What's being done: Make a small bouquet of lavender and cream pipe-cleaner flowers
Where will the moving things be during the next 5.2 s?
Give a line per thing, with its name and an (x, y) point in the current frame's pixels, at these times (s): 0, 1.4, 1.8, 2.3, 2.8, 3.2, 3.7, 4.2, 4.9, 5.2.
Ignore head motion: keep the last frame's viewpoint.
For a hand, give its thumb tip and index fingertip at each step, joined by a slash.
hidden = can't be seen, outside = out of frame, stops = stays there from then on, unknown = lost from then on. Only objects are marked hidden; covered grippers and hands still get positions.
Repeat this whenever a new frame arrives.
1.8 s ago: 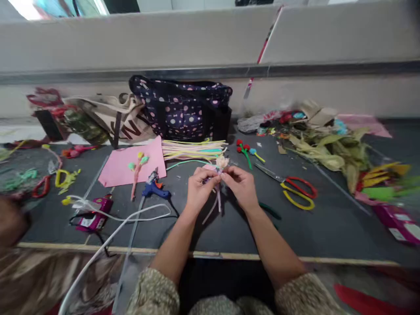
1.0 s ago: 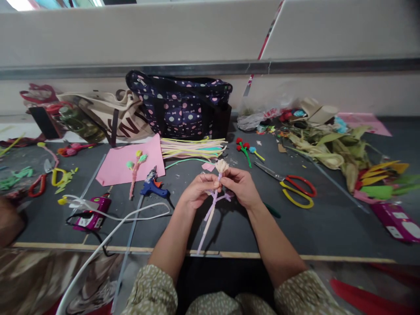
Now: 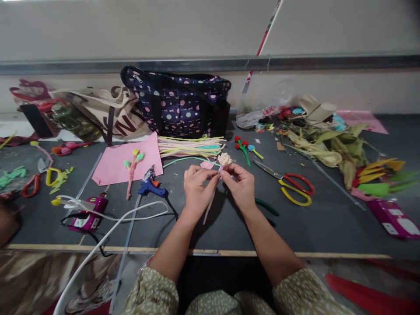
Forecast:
lavender and cream pipe-cleaner flower bunch: (220, 174) (222, 178) (222, 175) (222, 182) (217, 187) (216, 185) (215, 184) (220, 178) stops
left hand: (219, 176)/(220, 175) (222, 180)/(219, 180) (220, 177)/(221, 180) (222, 179)/(220, 182) (221, 183)/(217, 186) (220, 180)/(218, 185) (220, 178)/(219, 184) (205, 169)/(202, 165) (219, 176)/(219, 175) (217, 175)/(218, 176)

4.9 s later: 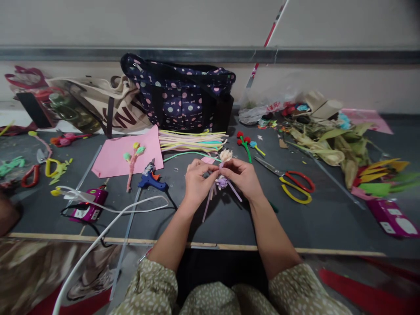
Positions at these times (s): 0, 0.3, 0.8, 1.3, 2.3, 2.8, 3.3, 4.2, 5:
left hand: (220, 171)/(220, 170) (218, 170)/(220, 171) (221, 175)/(219, 176) (221, 172)/(220, 175) (222, 173)/(220, 175) (222, 178)/(219, 179) (218, 169)/(215, 167) (224, 172)/(223, 176) (224, 178)/(222, 181)
right hand: (221, 170)/(221, 169) (221, 170)/(221, 171) (222, 174)/(220, 172) (222, 173)/(223, 171) (222, 172)/(223, 172) (223, 174)/(224, 176) (227, 165)/(228, 168) (225, 170)/(225, 172) (225, 176)/(225, 174)

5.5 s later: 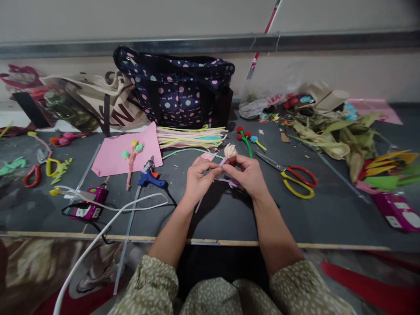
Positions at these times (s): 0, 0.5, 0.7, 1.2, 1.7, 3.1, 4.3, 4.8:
lavender and cream pipe-cleaner flower bunch: (222, 168) (221, 177) (222, 179) (225, 170) (228, 166) (218, 173) (219, 173) (224, 164)
left hand: (223, 169)/(222, 171) (222, 175)/(220, 177) (222, 178)/(220, 180) (200, 154)/(202, 154) (227, 173)/(228, 167) (224, 170)/(221, 170) (221, 175)/(218, 177) (221, 170)/(220, 167)

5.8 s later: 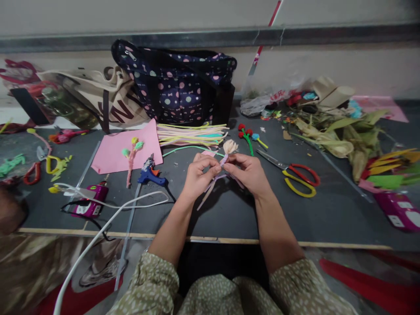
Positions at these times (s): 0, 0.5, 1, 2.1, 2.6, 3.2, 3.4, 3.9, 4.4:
left hand: (223, 167)/(221, 171) (223, 167)/(222, 172) (220, 165)/(220, 166) (226, 171)/(221, 169) (222, 166)/(222, 169) (224, 173)/(221, 175) (224, 172)/(221, 176) (212, 167)/(213, 151) (222, 163)/(220, 167)
right hand: (224, 166)/(222, 164) (223, 166)/(224, 166) (223, 163)/(223, 164) (224, 164)/(225, 165) (224, 165)/(225, 163) (225, 171)/(225, 167) (224, 171)/(224, 168) (231, 157)/(233, 157) (222, 163)/(225, 163)

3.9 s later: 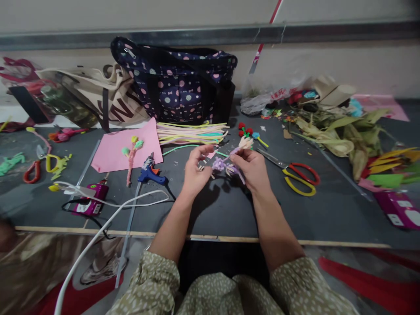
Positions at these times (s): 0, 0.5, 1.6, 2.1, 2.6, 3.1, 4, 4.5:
lavender and cream pipe-cleaner flower bunch: (228, 163) (223, 162) (223, 163) (223, 162) (221, 162) (221, 162) (219, 164) (223, 162)
left hand: (213, 166)/(214, 150) (223, 162)/(220, 166) (206, 154)/(195, 145) (221, 166)/(221, 162) (223, 164)/(219, 165) (224, 166)/(220, 168) (222, 167)/(218, 167) (217, 158)/(210, 150)
right hand: (231, 156)/(233, 156) (223, 162)/(225, 162) (227, 159)/(229, 159) (224, 160)/(227, 160) (223, 164)/(223, 162) (223, 163)/(223, 163) (223, 166)/(221, 164) (227, 159)/(228, 161)

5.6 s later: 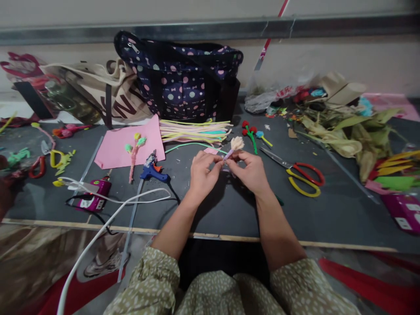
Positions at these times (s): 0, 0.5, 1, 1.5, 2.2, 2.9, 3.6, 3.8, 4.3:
lavender and cream pipe-cleaner flower bunch: (226, 159) (227, 163) (227, 165) (226, 172) (231, 158) (226, 165) (221, 165) (221, 159) (221, 161)
left hand: (224, 163)/(225, 163) (227, 166)/(225, 167) (227, 167)/(225, 166) (227, 173)/(226, 173) (227, 168)/(227, 159) (232, 164)/(227, 166) (225, 164)/(221, 162) (223, 157)/(221, 157) (219, 167)/(220, 158)

